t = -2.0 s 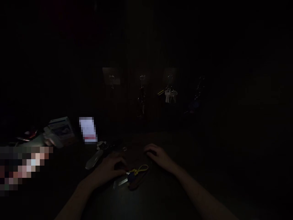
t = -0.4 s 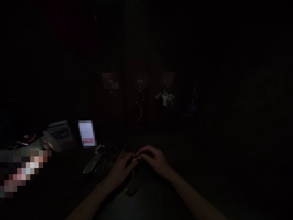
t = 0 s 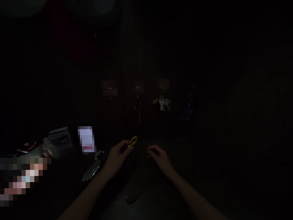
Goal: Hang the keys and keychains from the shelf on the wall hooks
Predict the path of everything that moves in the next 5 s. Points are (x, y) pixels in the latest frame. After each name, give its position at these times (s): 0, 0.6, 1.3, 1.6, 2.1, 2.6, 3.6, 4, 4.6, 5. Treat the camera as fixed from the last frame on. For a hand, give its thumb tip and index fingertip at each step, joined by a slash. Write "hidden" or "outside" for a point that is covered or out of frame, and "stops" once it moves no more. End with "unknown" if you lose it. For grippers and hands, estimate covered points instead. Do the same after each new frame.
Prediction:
key with yellow cord and blue tag: (131, 145) (137, 105) (136, 107) stops
key with short red loop: hidden hidden hidden hidden hidden hidden (136, 159) (137, 159) (138, 159) (145, 133)
left hand: (133, 147)/(133, 145) (141, 106)/(138, 105) (139, 109)/(135, 108) (137, 118)/(133, 114) (130, 134)/(130, 131) (121, 152)/(125, 150) (132, 158)/(133, 159) (134, 157)/(135, 155) (134, 156)/(134, 152) (119, 150)/(119, 147)
right hand: (148, 151)/(147, 151) (146, 157)/(142, 157) (146, 157)/(142, 159) (146, 158)/(142, 159) (145, 158)/(142, 159) (145, 159)/(142, 160) (144, 159)/(141, 160) (139, 166)/(136, 159) (141, 156)/(140, 160) (149, 129)/(146, 131)

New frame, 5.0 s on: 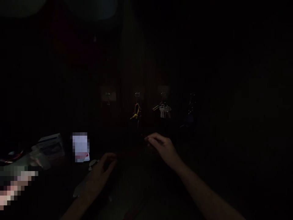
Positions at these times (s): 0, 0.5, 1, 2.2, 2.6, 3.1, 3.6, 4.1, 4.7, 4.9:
key with short red loop: (144, 142) (138, 108) stops
key with black loop: hidden hidden hidden (109, 187) (108, 187) (114, 173) (119, 173) (124, 171) (124, 172) (121, 169)
left hand: (115, 161)/(116, 157) (109, 167)/(113, 164) (110, 169)/(114, 165) (104, 166)/(105, 155) (107, 168)/(109, 159) (112, 170)/(114, 168) (117, 167)/(118, 163) (122, 174)/(122, 161) (121, 171)/(124, 170) (119, 166)/(119, 169)
right hand: (149, 138)/(146, 140) (142, 105)/(139, 107) (141, 115)/(137, 112) (139, 162)/(133, 154) (136, 168)/(129, 161) (133, 171)/(127, 166) (128, 174)/(121, 164) (128, 166)/(126, 166) (125, 171)/(126, 174) (129, 165)/(129, 168)

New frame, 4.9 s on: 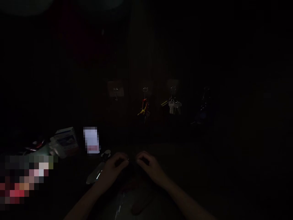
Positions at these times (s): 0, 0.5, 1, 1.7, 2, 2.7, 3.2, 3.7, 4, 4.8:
key with black loop: (129, 163) (113, 112) (120, 111) (117, 107) stops
silver key with red lanyard: (125, 191) (125, 191) (125, 191) (125, 191) (125, 191) (126, 188) (128, 183) (131, 171) (132, 174) (141, 167)
left hand: (127, 160)/(128, 162) (114, 110)/(112, 110) (120, 103)/(117, 99) (120, 117)/(115, 110) (124, 133)/(120, 126) (140, 185)/(139, 179) (136, 168)/(137, 171) (132, 156)/(131, 159) (134, 159)/(133, 162) (142, 176)/(145, 170)
right hand: (137, 160)/(137, 163) (140, 160)/(139, 162) (140, 161)/(139, 164) (140, 163)/(139, 165) (140, 163)/(138, 165) (140, 163)/(138, 165) (140, 161)/(138, 162) (137, 161)/(135, 156) (135, 167)/(134, 157) (144, 153)/(143, 155)

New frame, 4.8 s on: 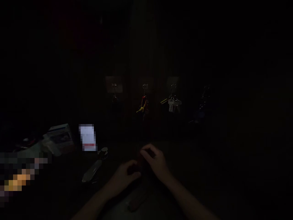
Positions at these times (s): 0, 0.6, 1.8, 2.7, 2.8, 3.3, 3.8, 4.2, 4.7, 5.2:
silver key with red lanyard: (139, 165) (147, 157) (145, 110) (145, 107) stops
brass key with dark red strap: (137, 202) (137, 202) (137, 202) (137, 202) (137, 202) (137, 202) (137, 179) (133, 175) (139, 168) (145, 153)
left hand: (140, 174)/(143, 168) (139, 170)/(141, 164) (137, 168)/(139, 167) (137, 168)/(139, 169) (136, 169)/(139, 169) (137, 170)/(141, 170) (137, 169)/(140, 162) (133, 160)/(135, 160) stops
right hand: (142, 150)/(141, 153) (149, 136)/(149, 139) (146, 95)/(144, 97) (153, 140)/(149, 137) (151, 151)/(148, 149) (155, 175)/(150, 174) (144, 160)/(141, 159) (137, 160)/(138, 157) (142, 153)/(142, 154) (148, 139)/(147, 139)

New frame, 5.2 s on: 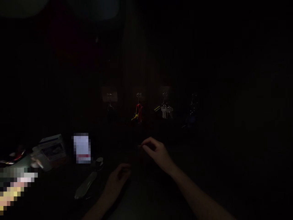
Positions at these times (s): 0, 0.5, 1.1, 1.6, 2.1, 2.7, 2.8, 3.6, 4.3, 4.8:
brass key with dark red strap: (141, 161) (143, 124) (139, 112) (141, 112) (139, 115) (139, 111) (139, 112) (139, 117) stops
left hand: (130, 171)/(131, 168) (131, 172)/(132, 170) (131, 173)/(134, 172) (131, 173)/(134, 172) (132, 174)/(134, 173) (132, 173)/(134, 174) (132, 174)/(134, 175) (132, 175)/(135, 176) (129, 176)/(133, 174) (99, 166)/(100, 164)
right hand: (144, 146)/(142, 146) (145, 110)/(143, 110) (138, 101)/(135, 101) (139, 112)/(138, 103) (144, 118)/(142, 105) (143, 102)/(140, 103) (142, 104)/(140, 105) (144, 136)/(140, 125) (148, 171)/(142, 169) (147, 171)/(141, 169)

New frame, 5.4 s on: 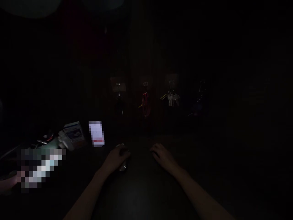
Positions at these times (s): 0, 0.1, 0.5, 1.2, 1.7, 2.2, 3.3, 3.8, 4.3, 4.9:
silver oval fob keychain with round tag: (123, 163) (127, 161) (129, 161) stops
dark key on metal ring: hidden hidden hidden (109, 164) (114, 152) (122, 135) (120, 104) (120, 107) stops
left hand: (129, 152)/(128, 149) (131, 150)/(131, 147) (127, 153)/(129, 147) (111, 170)/(114, 166) (114, 146)/(116, 141) (120, 130)/(122, 130) (119, 96)/(117, 96) (121, 105)/(117, 103) (122, 118)/(119, 116) (125, 139)/(125, 137)

